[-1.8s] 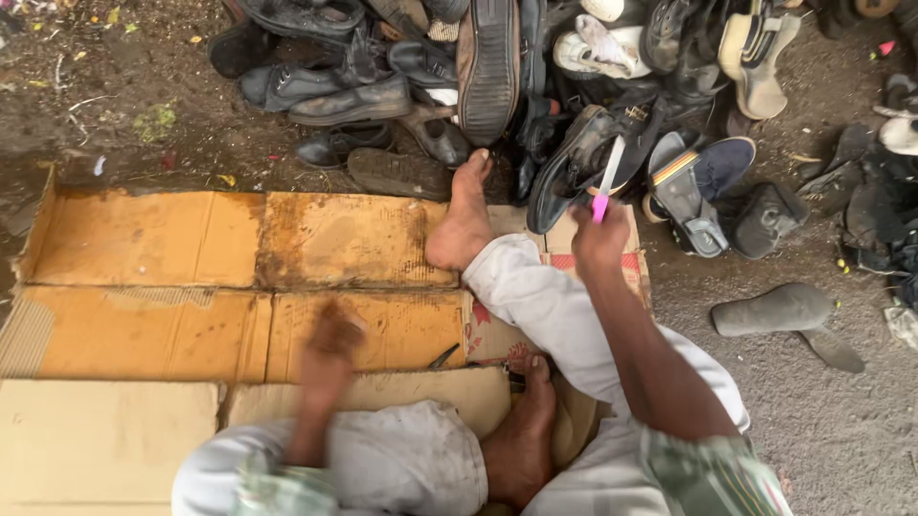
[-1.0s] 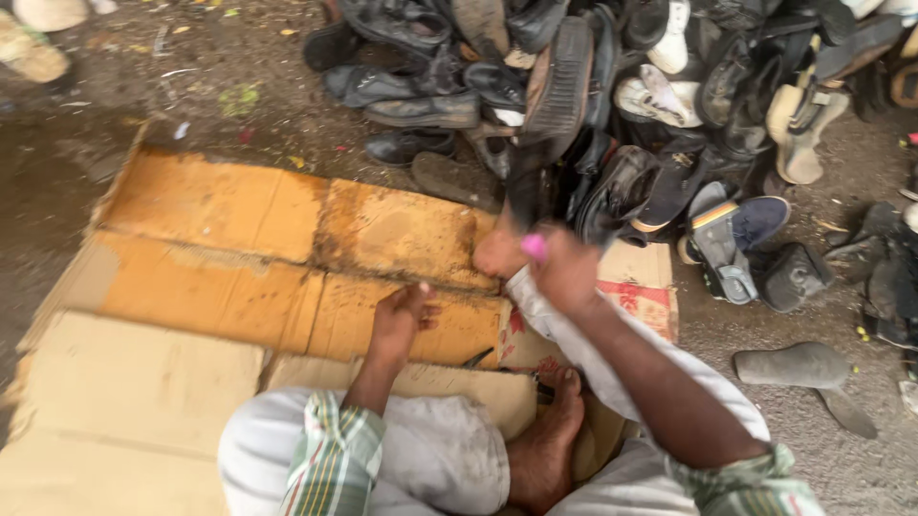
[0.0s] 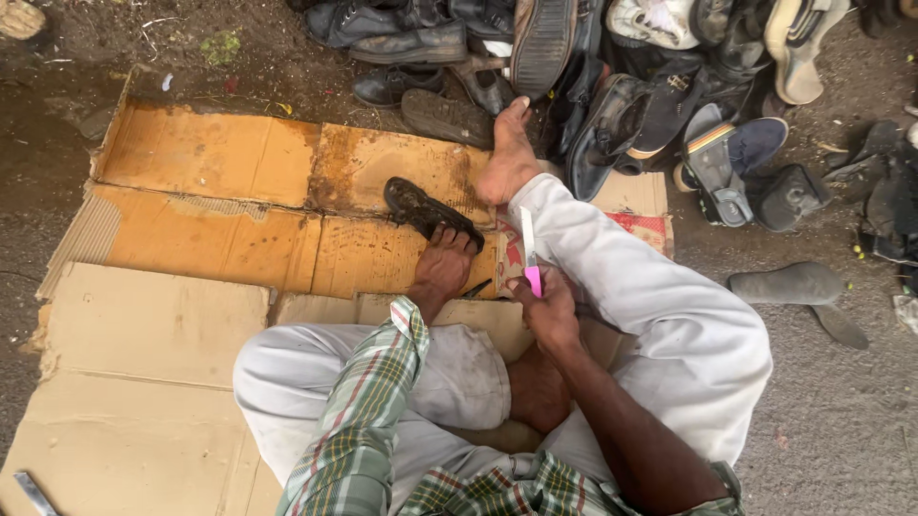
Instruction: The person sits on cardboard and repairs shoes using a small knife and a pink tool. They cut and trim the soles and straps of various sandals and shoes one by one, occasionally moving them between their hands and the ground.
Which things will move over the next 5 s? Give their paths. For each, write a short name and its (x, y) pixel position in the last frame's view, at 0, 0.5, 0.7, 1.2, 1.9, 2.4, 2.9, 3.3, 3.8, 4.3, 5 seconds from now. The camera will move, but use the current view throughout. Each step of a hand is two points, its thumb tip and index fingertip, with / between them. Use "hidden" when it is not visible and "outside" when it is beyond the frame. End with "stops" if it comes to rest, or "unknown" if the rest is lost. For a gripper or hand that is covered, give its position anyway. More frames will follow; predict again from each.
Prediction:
pink-handled knife: (531, 258) (503, 250) (495, 250) (485, 253) (483, 288) (478, 293) (470, 289) (456, 299) (438, 317) (441, 310) (485, 341)
small worn black shoe: (432, 214) (453, 210) (452, 224) (455, 226) (461, 230) (465, 232) (468, 233) (467, 232) (467, 238) (468, 232) (474, 229)
left hand: (467, 255)/(469, 244) (472, 258)/(466, 249) (472, 258)/(462, 251) (462, 264)/(456, 264) (449, 248)/(447, 235) (442, 260)/(461, 241) (450, 257)/(458, 253) (445, 259)/(456, 254) (449, 258)/(457, 254) (456, 248)/(461, 242) (455, 257)/(478, 244)
right hand: (512, 282)/(521, 275) (510, 259)/(500, 263) (503, 261)/(495, 258) (495, 259)/(488, 250) (500, 304)/(490, 294) (482, 302)/(473, 304) (468, 297)/(460, 305) (450, 301)/(445, 303) (429, 313)/(425, 318) (440, 310)/(435, 313) (480, 335)/(475, 341)

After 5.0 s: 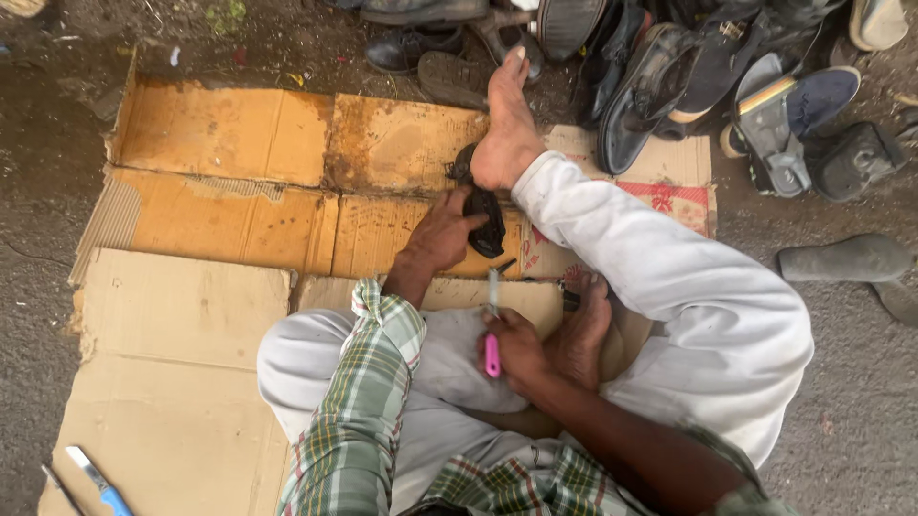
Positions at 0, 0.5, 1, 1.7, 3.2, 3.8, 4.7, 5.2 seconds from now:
pink-handled knife: (492, 322) (520, 285) (522, 267) (503, 248) (489, 262) (492, 246) (499, 247) (479, 232)
small worn black shoe: (480, 205) (439, 238) (441, 240) (435, 237) (458, 223) (459, 221) (471, 211) (458, 215)
left hand: (461, 236)/(485, 221) (479, 256)/(480, 247) (480, 231)/(475, 224) (475, 241)/(474, 239) (451, 258)/(445, 251) (460, 250)/(452, 240) (463, 235)/(454, 232) (456, 227)/(438, 232)
right hand: (487, 317)/(482, 323) (525, 288)/(512, 280) (526, 281)/(521, 264) (509, 254)/(506, 249) (496, 271)/(494, 268) (494, 259)/(487, 259) (498, 253)/(493, 251) (480, 241)/(477, 247)

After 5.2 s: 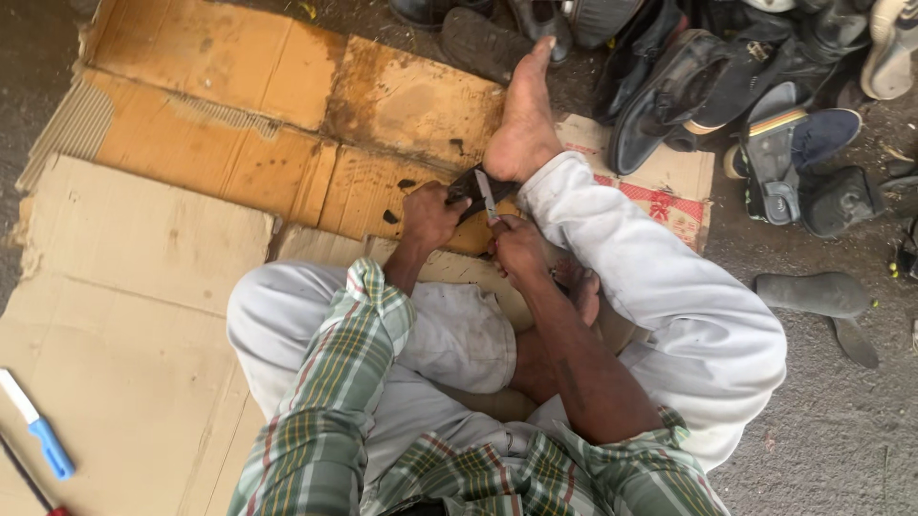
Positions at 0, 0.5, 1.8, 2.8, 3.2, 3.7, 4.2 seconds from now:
pink-handled knife: (492, 212) (475, 213) (477, 244) (459, 253) (470, 265) (515, 260) (505, 243)
small worn black shoe: (473, 191) (480, 191) (476, 199) (477, 202) (478, 201) (504, 199) (508, 196)
left hand: (469, 203)/(449, 204) (468, 208)/(459, 199) (451, 230)/(450, 228) (445, 230)/(447, 225) (439, 231)/(443, 229) (488, 247)/(492, 243) (497, 245)/(497, 239)
right hand: (492, 222)/(486, 227) (476, 223)/(472, 239) (478, 252)/(472, 261) (462, 270)/(461, 268) (476, 274)/(469, 280) (515, 266)/(513, 276) (512, 260)/(508, 266)

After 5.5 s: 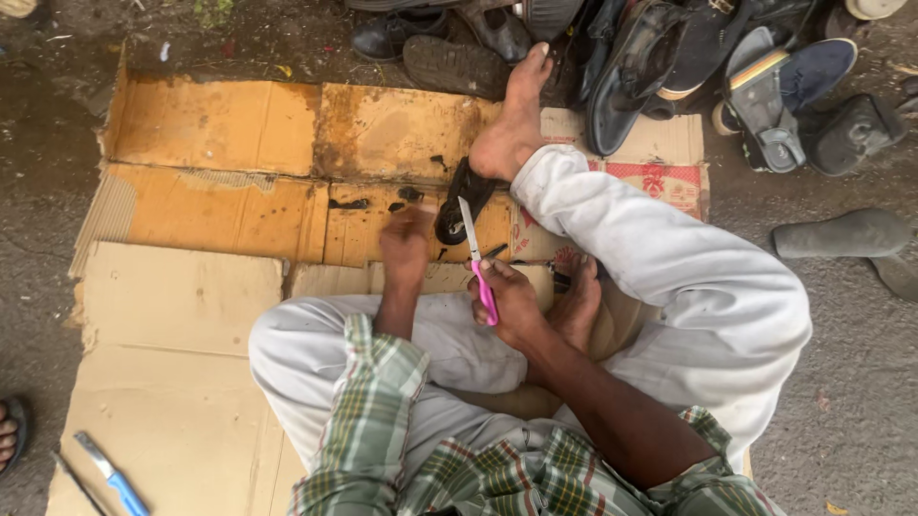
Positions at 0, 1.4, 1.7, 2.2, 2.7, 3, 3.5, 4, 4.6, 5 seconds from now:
pink-handled knife: (476, 261) (460, 221) (462, 238) (460, 249) (471, 253) (474, 277) (439, 255) (469, 277) (555, 230) (526, 222)
small worn black shoe: (465, 199) (455, 202) (457, 199) (457, 201) (458, 205) (458, 205) (458, 205) (450, 195) (432, 188) hidden
left hand: (415, 225)/(419, 214) (436, 226)/(430, 222) (422, 220)/(427, 231) (446, 232)/(434, 239) (422, 233)/(421, 239) (408, 218)/(395, 205) (384, 213)/(373, 204) (434, 211)/(421, 216) (356, 185)/(351, 195) (308, 155)/(284, 148)
right hand: (486, 264)/(472, 270) (471, 229)/(463, 215) (479, 250)/(465, 232) (473, 258)/(461, 242) (479, 265)/(481, 262) (483, 288)/(485, 285) (435, 267)/(437, 264) (481, 297)/(478, 284) (556, 240)/(555, 232) (521, 237)/(524, 229)

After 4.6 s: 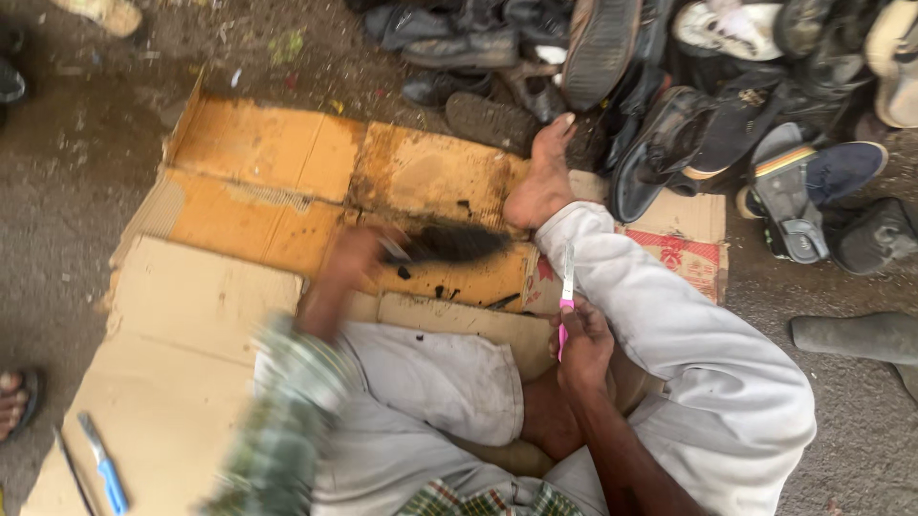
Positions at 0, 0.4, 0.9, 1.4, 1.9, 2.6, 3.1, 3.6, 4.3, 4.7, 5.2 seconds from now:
pink-handled knife: (567, 298) (540, 285) (497, 292) (676, 257) (481, 211) (878, 279) (686, 176) (599, 202) (504, 289) (498, 285) (477, 269)
black leather strap shoe: (654, 153) (654, 153) (654, 153) (654, 153) (654, 153) (654, 153) (668, 138) (530, 182) (422, 242) (428, 245) (427, 249)
bunch of small black shoe scraps: (406, 271) (406, 271) (436, 256) (432, 250) (428, 231) hidden hidden hidden hidden hidden hidden
left hand: (382, 224)/(376, 233) (343, 190)/(324, 179) (432, 267)/(417, 240) (440, 272)/(437, 223) (439, 250)/(434, 241) (760, 233)/(761, 202) (393, 253)/(377, 235) (411, 239)/(404, 217) (428, 261)/(420, 241) (436, 257)/(430, 243) (443, 267)/(442, 257)
right hand: (566, 309)/(566, 300) (532, 300)/(536, 291) (508, 304)/(506, 296) (653, 264)/(658, 263) (481, 234)/(488, 235) (750, 243)/(749, 234) (648, 172)/(659, 172) (571, 207)/(583, 208) (502, 302)/(499, 301) (501, 302)/(498, 296) (484, 282)/(488, 279)

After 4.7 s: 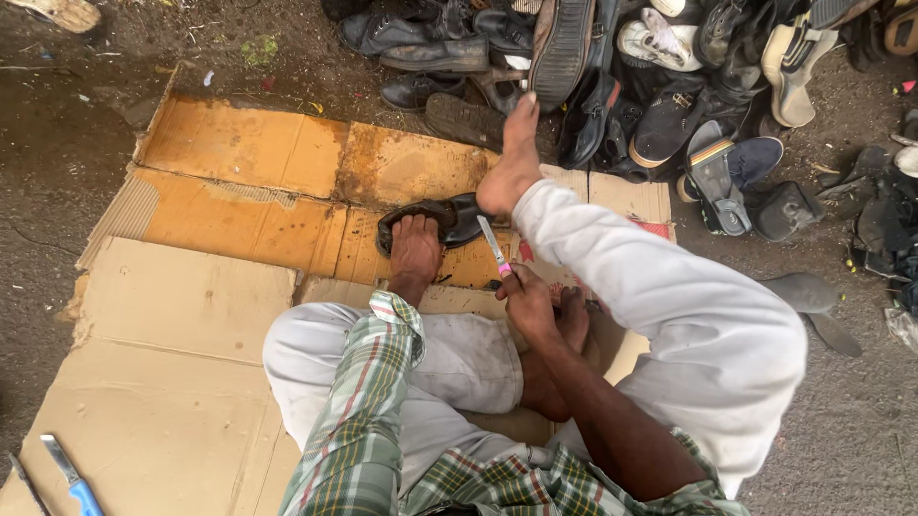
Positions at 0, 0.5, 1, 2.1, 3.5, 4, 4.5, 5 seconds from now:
pink-handled knife: (501, 259) (479, 248) (484, 273) (461, 285) (464, 304) (489, 319) (499, 327) (489, 326)
black leather strap shoe: (438, 225) (438, 227) (442, 228) (445, 233) (482, 233) (495, 236) (506, 232) (522, 232)
left hand: (437, 242)/(431, 229) (444, 250)/(443, 241) (446, 253)/(442, 247) (443, 251)/(439, 243) (476, 269)/(462, 262) (500, 256)/(485, 260) (507, 245)/(506, 260) (502, 219)/(506, 227)
right hand: (506, 273)/(500, 271) (487, 259)/(488, 258) (492, 284)/(494, 285) (464, 291)/(457, 303) (467, 313)/(460, 323) (493, 325)/(492, 328) (499, 335)/(499, 339) (488, 333)/(483, 340)

